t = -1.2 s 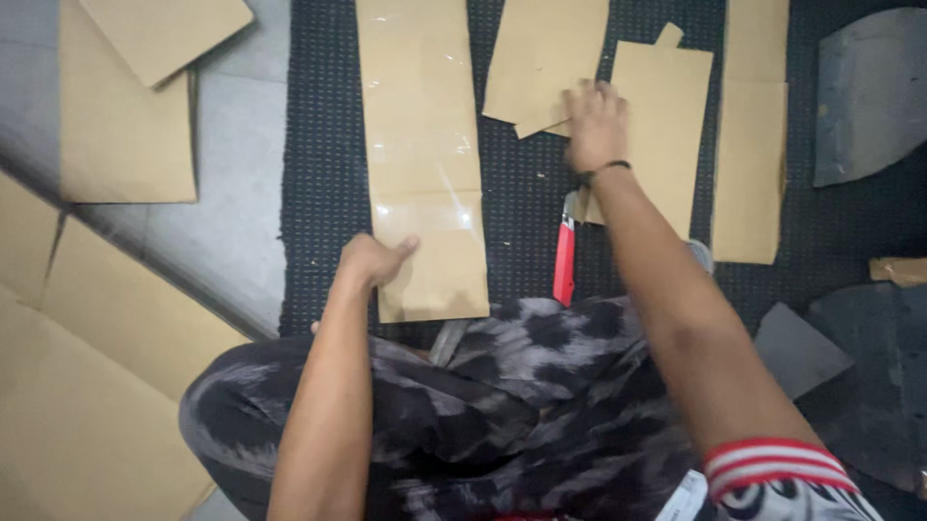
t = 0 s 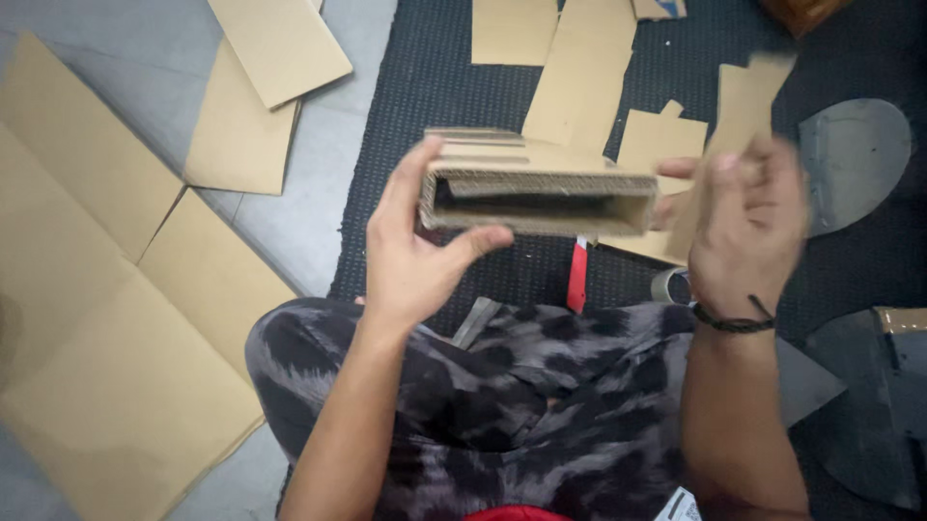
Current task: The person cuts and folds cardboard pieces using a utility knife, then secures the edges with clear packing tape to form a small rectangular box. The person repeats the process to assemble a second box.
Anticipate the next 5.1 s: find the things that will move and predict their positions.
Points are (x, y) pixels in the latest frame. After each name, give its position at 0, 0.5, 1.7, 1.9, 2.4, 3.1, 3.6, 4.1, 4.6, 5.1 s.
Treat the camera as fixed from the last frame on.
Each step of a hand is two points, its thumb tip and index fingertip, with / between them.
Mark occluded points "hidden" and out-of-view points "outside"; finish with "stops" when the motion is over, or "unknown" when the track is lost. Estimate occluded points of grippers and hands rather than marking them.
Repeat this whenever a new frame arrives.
long taped cardboard box: (536, 188) (512, 161) (518, 162) (516, 159) (514, 157) (522, 161) (524, 161) (522, 159) (522, 149) (462, 113)
narrow cardboard strip: (731, 152) (538, 185) (513, 180) (511, 173) (513, 177) (521, 179) (525, 173) (522, 171) (523, 158) (464, 110)
left hand: (510, 230)/(437, 132) (507, 219)/(432, 122) (475, 188)/(419, 157) (470, 183)/(419, 159) (454, 191)/(417, 168) (467, 200)/(431, 173) (462, 186)/(422, 141) (475, 208)/(394, 120) (475, 185)/(422, 95) (438, 165)/(361, 89)
right hand: (728, 158)/(717, 133) (566, 219)/(535, 200) (595, 211)/(634, 190) (606, 198)/(635, 182) (587, 211)/(631, 169) (613, 197)/(643, 170) (611, 188)/(642, 165) (600, 202)/(665, 150) (590, 187)/(666, 134) (741, 268)/(731, 256)

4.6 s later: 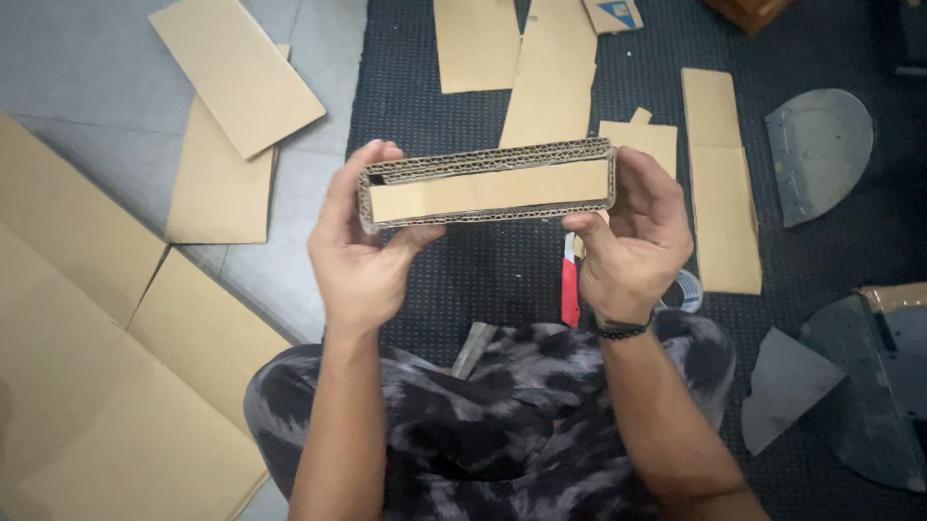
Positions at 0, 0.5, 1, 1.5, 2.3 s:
long taped cardboard box: (488, 184) (426, 155) (459, 147) (464, 131) (460, 106)
narrow cardboard strip: (490, 192) (427, 152) (459, 144) (465, 109) (461, 66)
roll of clear packing tape: (681, 292) (681, 292) (677, 288) (653, 249) (563, 230)
left hand: (446, 223)/(383, 144) (408, 208)/(323, 144) (419, 192)/(425, 229) (517, 244)/(500, 182) (535, 280)/(521, 220)
right hand: (559, 213)/(625, 155) (723, 264)/(712, 253) (694, 312)/(687, 296) (721, 249)/(705, 234) (576, 208)/(535, 209)

